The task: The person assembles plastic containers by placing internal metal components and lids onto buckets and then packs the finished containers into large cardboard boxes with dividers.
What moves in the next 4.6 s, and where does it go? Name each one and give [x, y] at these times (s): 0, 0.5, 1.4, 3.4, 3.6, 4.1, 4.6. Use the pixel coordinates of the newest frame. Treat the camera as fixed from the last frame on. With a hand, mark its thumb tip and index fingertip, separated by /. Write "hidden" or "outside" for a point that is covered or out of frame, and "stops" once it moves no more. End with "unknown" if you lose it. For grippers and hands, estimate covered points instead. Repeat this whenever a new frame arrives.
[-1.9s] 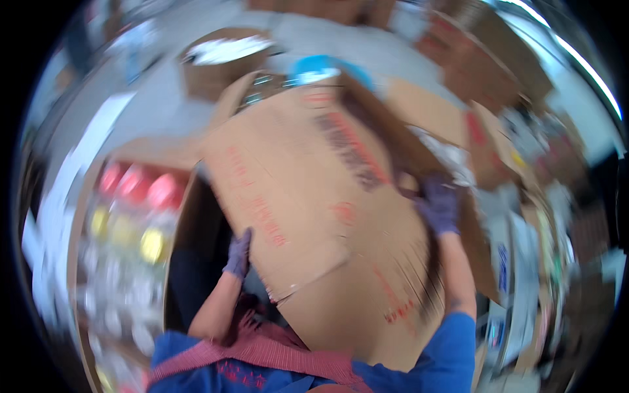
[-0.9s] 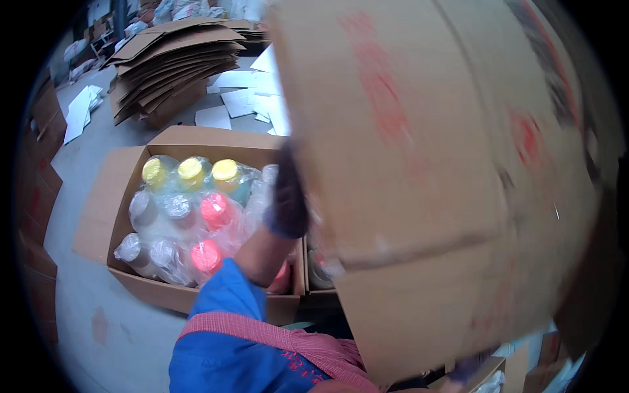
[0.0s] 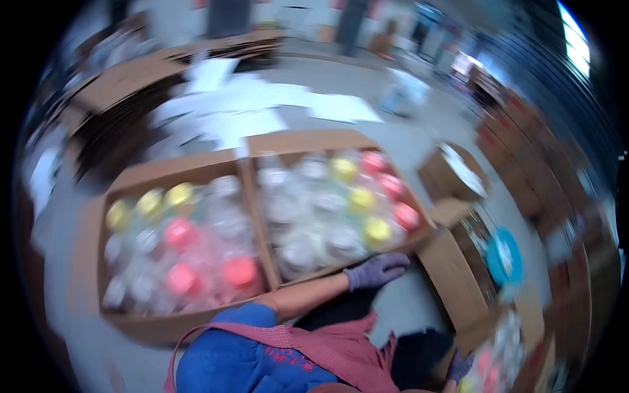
blue basin of white caps: [504, 257] [504, 257] [504, 257] [380, 194] [413, 195] stops
white plastic cap: hidden hidden hidden [485, 257] [478, 269] [475, 265] [484, 261]
white plastic cap: hidden hidden hidden [445, 239] [445, 239] [455, 224] [462, 224]
left hand: [375, 257]/[381, 248] [345, 339]/[337, 339] [419, 205]/[412, 197] [371, 188]/[362, 196] [433, 199]/[431, 194] [455, 226]/[456, 221] [435, 233]/[437, 234]
right hand: [448, 339]/[463, 339] outside [475, 301]/[473, 304] [480, 261]/[484, 258] [476, 268]/[481, 270] [471, 267]/[480, 266] [463, 255]/[467, 254]

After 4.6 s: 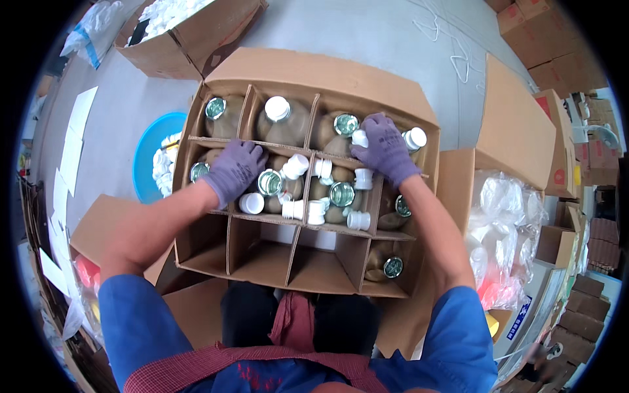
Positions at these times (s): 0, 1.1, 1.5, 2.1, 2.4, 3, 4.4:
white plastic cap: [360, 139] [352, 122] stops
white plastic cap: [296, 166] [304, 153] [291, 162] [271, 177] stops
white plastic cap: [364, 179] [397, 192] [409, 197] [411, 205] stops
white plastic cap: [322, 169] [322, 169] [322, 169] [346, 190] [344, 196] [348, 191] [348, 191]
white plastic cap: [359, 220] [359, 220] [359, 220] [390, 238] [407, 248] hidden [398, 269]
handful of white plastic caps: [305, 210] [305, 210] [305, 210] [305, 210] [305, 210] [305, 210] [245, 204]
left hand: [253, 168]/[261, 159] [299, 163]/[290, 147] [292, 186]/[293, 150] [346, 186]/[348, 170] [364, 176]/[356, 171] [289, 201]/[297, 180] [210, 174]/[222, 146]
right hand: [354, 146]/[364, 126] [368, 181]/[367, 173] [396, 194]/[418, 177] [342, 217]/[362, 198] [382, 253]/[409, 238] [373, 253]/[380, 240] [261, 208]/[263, 191]

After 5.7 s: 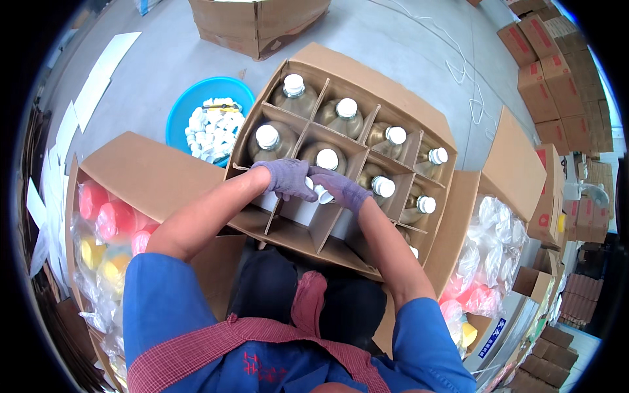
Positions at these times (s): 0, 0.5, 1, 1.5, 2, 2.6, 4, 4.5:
handful of white plastic caps: [317, 190] [304, 181] [213, 144] hidden hidden hidden hidden hidden
left hand: [315, 198]/[303, 179] [300, 189]/[297, 168] [204, 138]/[212, 129] [280, 140]/[279, 123] [363, 167]/[377, 142] [382, 257]/[393, 247] [132, 332]/[123, 327] [154, 308]/[153, 305]
right hand: [312, 185]/[303, 180] [307, 179]/[299, 172] [226, 118]/[223, 122] [353, 277]/[375, 254] [437, 325]/[459, 323] [461, 251]/[465, 241] [335, 328]/[327, 316] [351, 342]/[353, 330]

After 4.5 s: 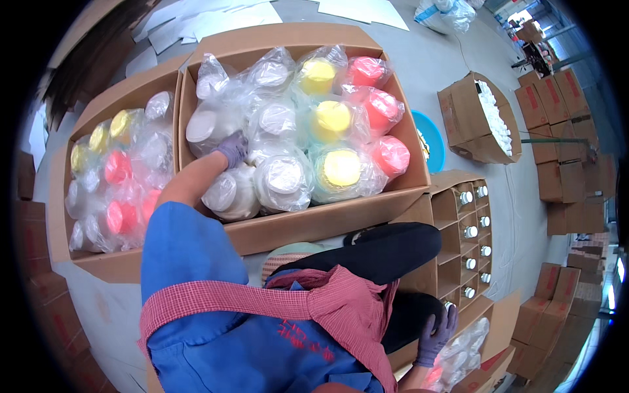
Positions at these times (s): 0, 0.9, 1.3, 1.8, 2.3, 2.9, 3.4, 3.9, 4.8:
left hand: [242, 158]/[242, 156] [167, 144]/[142, 134] [156, 140]/[141, 138] [186, 100]/[184, 101] [377, 210]/[394, 191] [377, 235]/[391, 220] [385, 219]/[395, 202] [420, 267]/[437, 263] [405, 251]/[419, 244]
right hand: [432, 318]/[444, 309] [427, 306]/[437, 296] [420, 300]/[430, 288] [411, 312]/[420, 301] outside/[339, 371] outside [369, 376]/[382, 383] [284, 385]/[274, 387] outside

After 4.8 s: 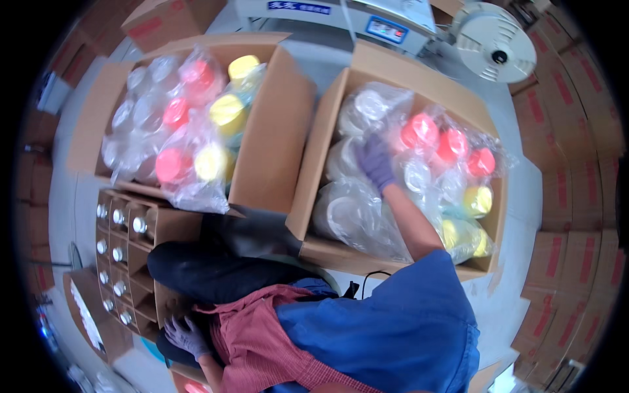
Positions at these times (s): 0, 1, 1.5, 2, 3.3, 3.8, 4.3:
pink plastic bucket: [193, 376] [193, 376] [199, 340] outside [145, 301] [146, 307] [193, 294]
red bucket lid with black opening: hidden hidden hidden outside [120, 287] [115, 299] [129, 279]
silvery glass liner: [145, 226] [145, 226] [145, 226] [145, 226] [145, 226] [145, 226] [161, 211]
clear plastic bag: hidden [196, 372] [201, 338] outside [173, 318] [184, 325] [184, 325]
left hand: [183, 314]/[170, 312] outside [214, 357]/[208, 356] outside [96, 311]/[96, 295] [87, 348]/[80, 314] [109, 286]/[106, 287]
right hand: [360, 139]/[381, 122] [204, 326]/[187, 319] [205, 290]/[191, 279] [173, 315]/[163, 304] [94, 268]/[103, 273] [94, 284]/[97, 289] [157, 215]/[149, 208]

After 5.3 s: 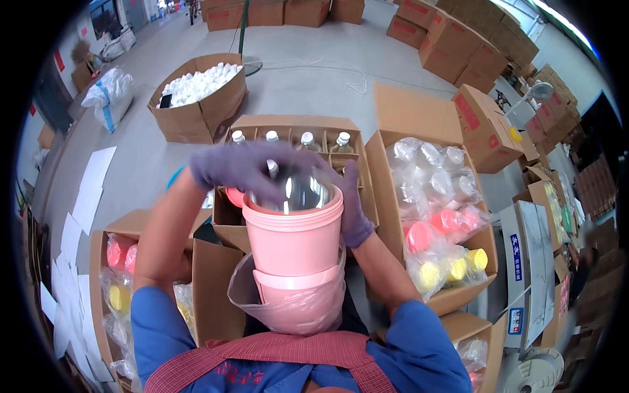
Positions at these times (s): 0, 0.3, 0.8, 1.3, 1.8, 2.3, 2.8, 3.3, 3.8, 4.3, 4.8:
pink plastic bucket: [295, 251] [305, 258] [300, 243] [299, 247] [300, 261] [292, 253] [306, 254] [303, 252] [297, 251] [324, 278] [306, 294]
red bucket lid with black opening: [234, 196] [234, 196] [300, 177] [302, 189] [298, 196] [287, 198] [309, 197] [309, 193] [295, 190] [350, 232] hidden
silvery glass liner: [293, 192] [305, 233] hidden hidden hidden hidden hidden hidden hidden hidden hidden
clear plastic bag: [287, 300] [287, 300] [287, 300] [287, 300] [287, 300] [287, 300] [287, 300] [287, 300] [287, 300] [309, 291] [320, 277]
left hand: [282, 200]/[311, 172] [221, 166]/[212, 164] [277, 199]/[285, 170] [277, 204]/[289, 188] [288, 227]/[284, 193] [228, 183]/[255, 198] [264, 189]/[278, 192] [307, 223]/[299, 195] [260, 174]/[275, 184] [327, 233]/[331, 220] [354, 224]/[360, 191]
right hand: [355, 158]/[303, 155] [324, 156]/[305, 162] [358, 142]/[304, 158] [346, 162]/[306, 170] [312, 226]/[325, 187] [335, 179]/[317, 185] [349, 174]/[322, 186] [353, 178]/[336, 179] [357, 180]/[308, 177] [350, 201]/[334, 192] [373, 239]/[363, 208]

